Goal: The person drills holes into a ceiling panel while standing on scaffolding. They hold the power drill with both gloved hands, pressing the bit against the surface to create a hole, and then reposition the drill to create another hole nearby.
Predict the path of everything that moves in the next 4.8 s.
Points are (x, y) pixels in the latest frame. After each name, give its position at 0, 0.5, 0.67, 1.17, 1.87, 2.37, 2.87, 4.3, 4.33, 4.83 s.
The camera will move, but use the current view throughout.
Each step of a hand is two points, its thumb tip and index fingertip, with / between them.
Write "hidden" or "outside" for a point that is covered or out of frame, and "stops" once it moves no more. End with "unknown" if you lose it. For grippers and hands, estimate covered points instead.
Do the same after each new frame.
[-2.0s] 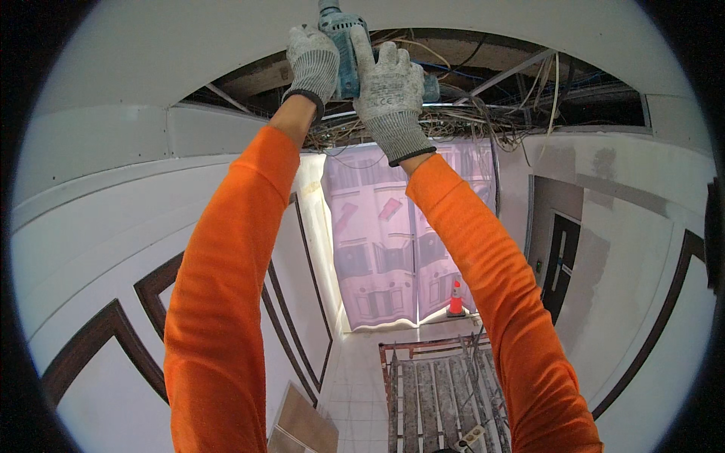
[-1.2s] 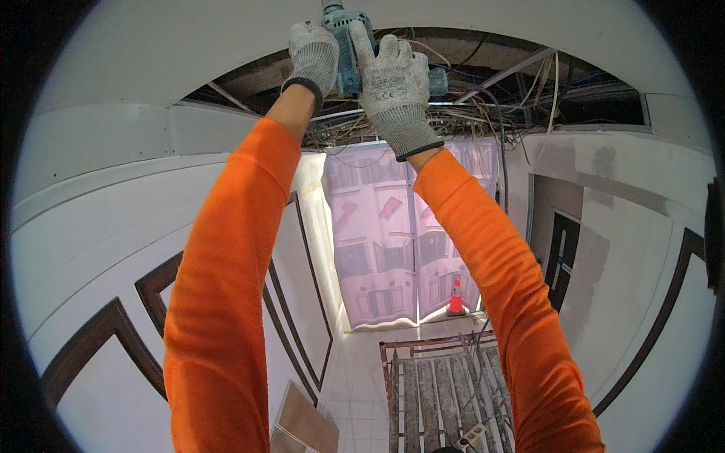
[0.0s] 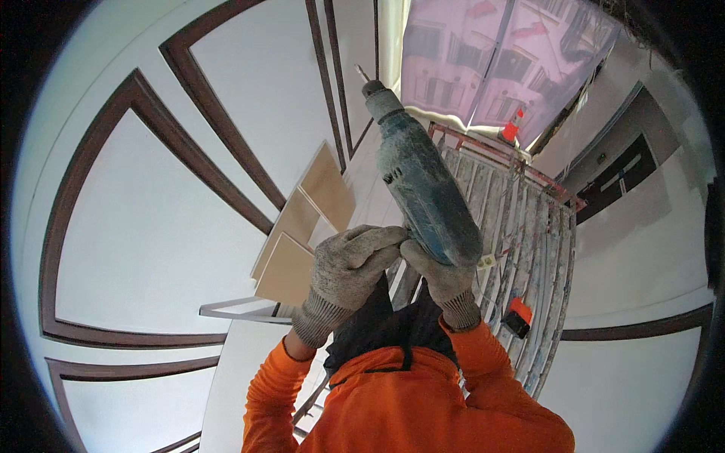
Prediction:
teal power drill: (425, 187) (426, 241) (417, 270) (406, 280) (421, 269) (455, 233) (589, 73) hidden hidden hidden
small black screw: hidden (287, 186) (270, 174) (265, 176) (292, 145) (404, 8) hidden hidden hidden hidden
left hand: (395, 251)/(397, 234) (288, 200)/(312, 194) (266, 180)/(289, 170) (261, 188)/(283, 180) (283, 157)/(318, 154) (379, 28)/(431, 36) unknown
right hand: (407, 250)/(422, 216) (416, 296)/(431, 257) (414, 317)/(435, 263) (403, 334)/(431, 263) (412, 317)/(446, 254) (462, 272)/(479, 225) (519, 123)/(579, 79) unknown

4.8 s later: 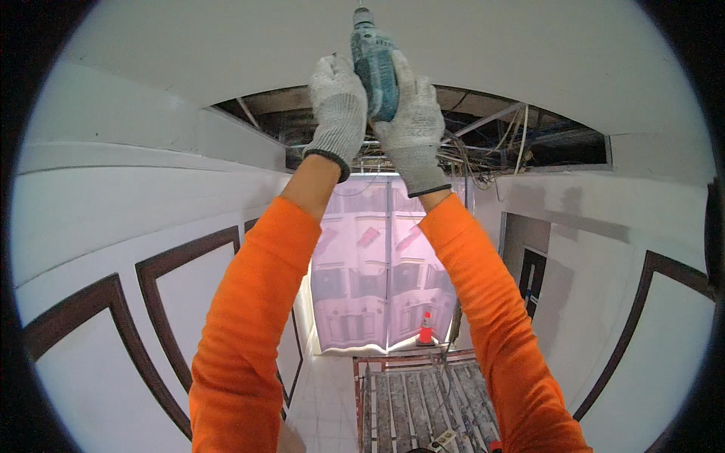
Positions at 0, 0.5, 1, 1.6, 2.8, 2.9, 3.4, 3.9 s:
teal power drill: (375, 68) (370, 55) (364, 52) (363, 46) (367, 42) (366, 40) (368, 39) (368, 34)
left hand: (342, 60)/(350, 66) (350, 55)/(352, 66) (344, 52)/(343, 62) (345, 44)/(339, 53) (356, 46)/(346, 54) (356, 46)/(344, 51) (357, 49)/(345, 48) (358, 46)/(348, 45)
right hand: (373, 115)/(398, 53) (375, 102)/(398, 53) (368, 105)/(390, 51) (366, 99)/(389, 45) (367, 97)/(390, 43) (368, 98)/(389, 43) (369, 98)/(388, 42) (373, 93)/(391, 37)

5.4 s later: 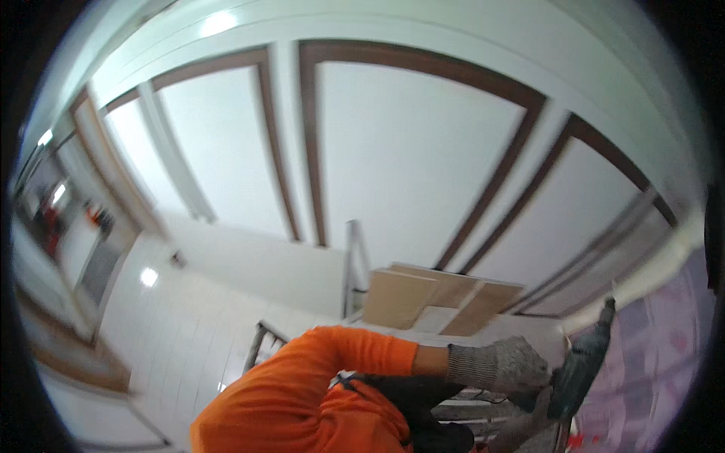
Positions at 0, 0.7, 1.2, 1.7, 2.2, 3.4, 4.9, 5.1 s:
teal power drill: (580, 368) (535, 368) (475, 389) (479, 391) (484, 395) hidden hidden hidden
left hand: (516, 385)/(519, 375) (500, 334)/(502, 335) (455, 272)/(459, 274) (468, 288)/(478, 288) (477, 291)/(486, 292) unknown
right hand: (551, 388)/(564, 376) (519, 386)/(536, 368) (447, 418)/(470, 394) (456, 418)/(492, 388) (464, 421)/(494, 393) unknown

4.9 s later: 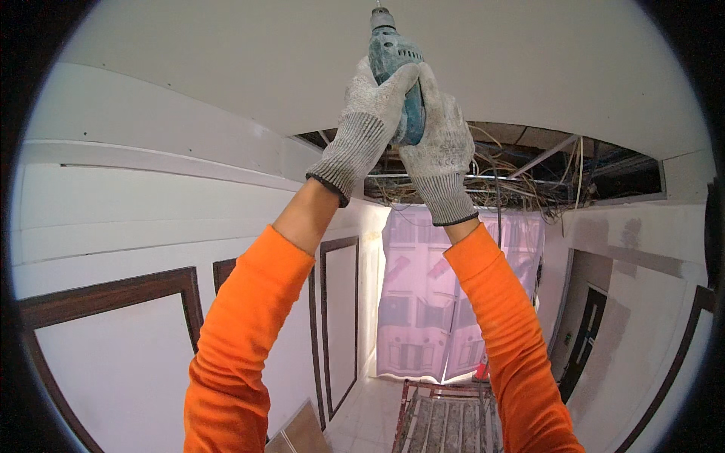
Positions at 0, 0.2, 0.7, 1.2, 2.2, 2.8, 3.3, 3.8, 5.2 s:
teal power drill: (395, 68) (392, 59) (377, 53) (367, 50) (363, 50) (474, 133) (515, 235) (498, 294) (385, 115)
left hand: (410, 70)/(404, 73) (405, 58)/(400, 63) (383, 44)/(377, 52) (373, 34)/(355, 51) (340, 13)/(355, 38) outside outside outside outside
right hand: (401, 130)/(426, 71) (395, 123)/(423, 60) (385, 119)/(404, 48) (372, 116)/(395, 43) (373, 107)/(394, 31) (479, 178)/(501, 108) (503, 269)/(543, 223) (481, 330)/(526, 287) (371, 164)/(425, 105)

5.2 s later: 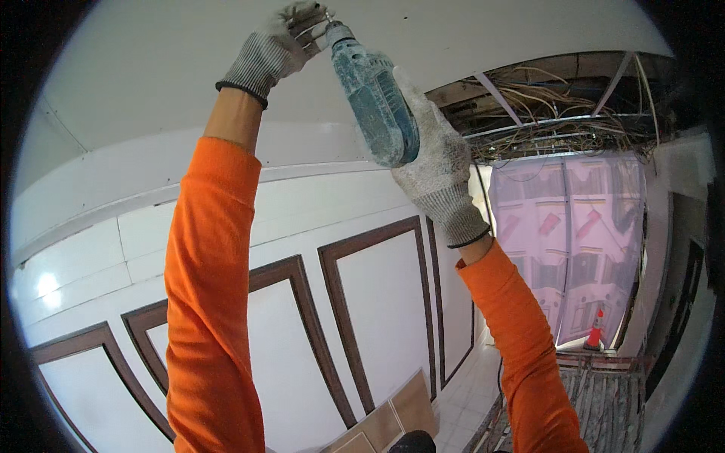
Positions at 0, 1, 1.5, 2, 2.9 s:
teal power drill: (375, 100) (364, 110) (364, 107) (371, 105) (352, 58)
left hand: (298, 4)/(308, 4) (307, 15)/(312, 20) (303, 10)/(309, 18) (308, 8)/(315, 15) outside/(337, 2)
right hand: (383, 143)/(404, 78) (376, 154)/(391, 84) (375, 153)/(390, 85) (380, 150)/(397, 80) (364, 103)/(369, 30)

